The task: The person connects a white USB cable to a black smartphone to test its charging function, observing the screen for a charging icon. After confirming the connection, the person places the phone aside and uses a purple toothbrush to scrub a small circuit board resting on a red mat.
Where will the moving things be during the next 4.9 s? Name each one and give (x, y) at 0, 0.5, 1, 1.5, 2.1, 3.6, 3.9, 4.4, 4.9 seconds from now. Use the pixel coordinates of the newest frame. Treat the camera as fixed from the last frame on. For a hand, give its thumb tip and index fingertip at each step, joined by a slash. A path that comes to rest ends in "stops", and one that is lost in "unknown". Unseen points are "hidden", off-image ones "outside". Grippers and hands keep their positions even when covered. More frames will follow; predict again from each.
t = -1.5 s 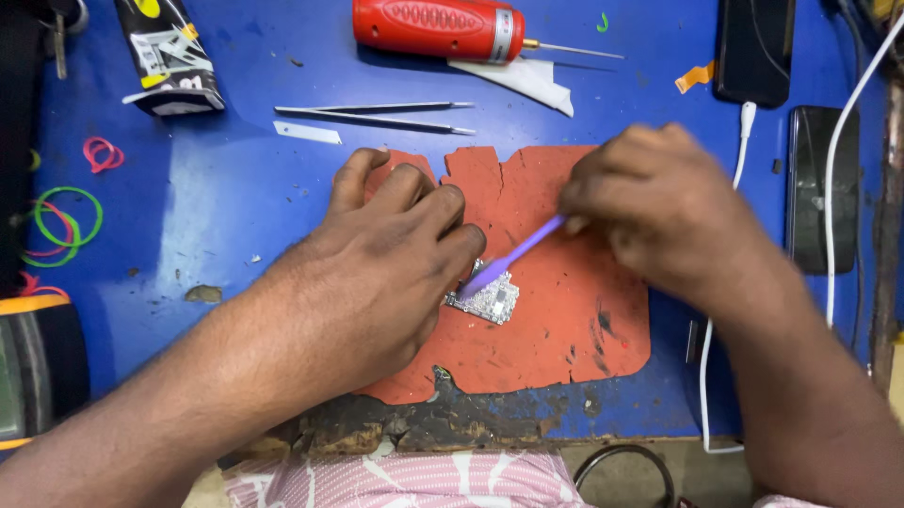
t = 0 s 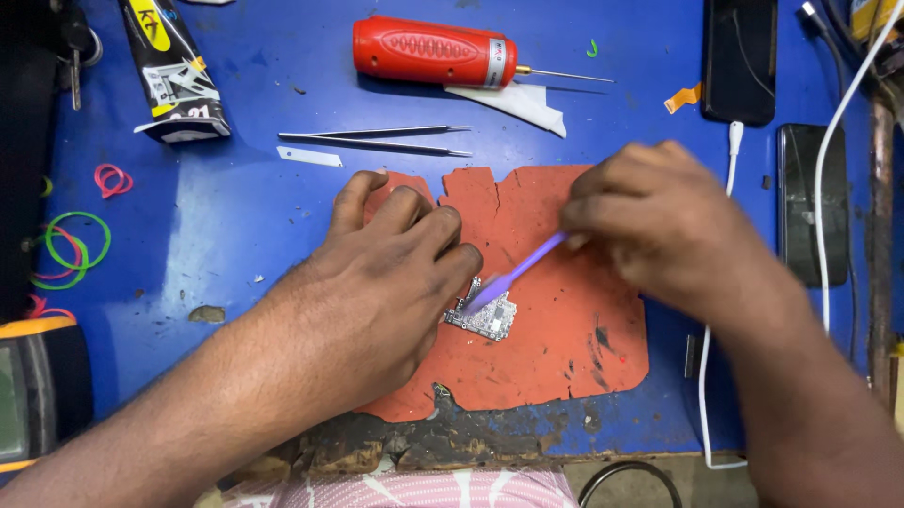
purple toothbrush: (524, 267) (534, 273) (515, 296) (551, 260) (562, 264) (546, 266) (545, 266) (518, 305) (549, 266)
right hand: (593, 236)/(564, 229) (593, 238)/(571, 236) (603, 247)/(568, 246) (608, 225)/(582, 223) (617, 234)/(590, 225) (598, 238)/(582, 228) (604, 236)/(582, 228) (606, 254)/(571, 253) (607, 226)/(585, 222)

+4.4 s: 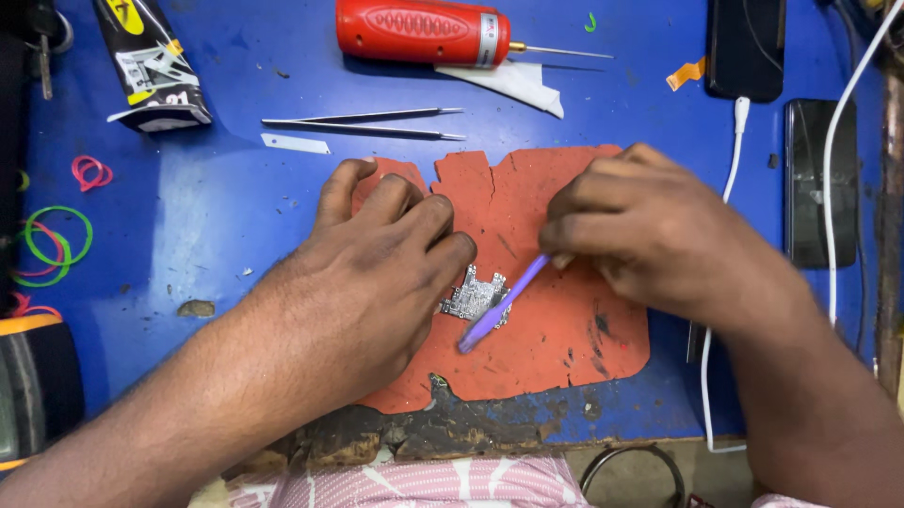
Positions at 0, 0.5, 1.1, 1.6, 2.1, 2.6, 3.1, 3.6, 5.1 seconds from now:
purple toothbrush: (514, 294) (546, 253) (541, 240) (494, 281) (522, 254) (514, 277) (516, 266) (537, 256) (515, 283)
right hand: (604, 240)/(568, 239) (604, 211)/(582, 207) (600, 212)/(576, 202) (591, 240)/(556, 231) (578, 220)/(555, 208) (604, 250)/(562, 234) (612, 231)/(583, 233) (606, 215)/(581, 222) (604, 238)/(579, 234)

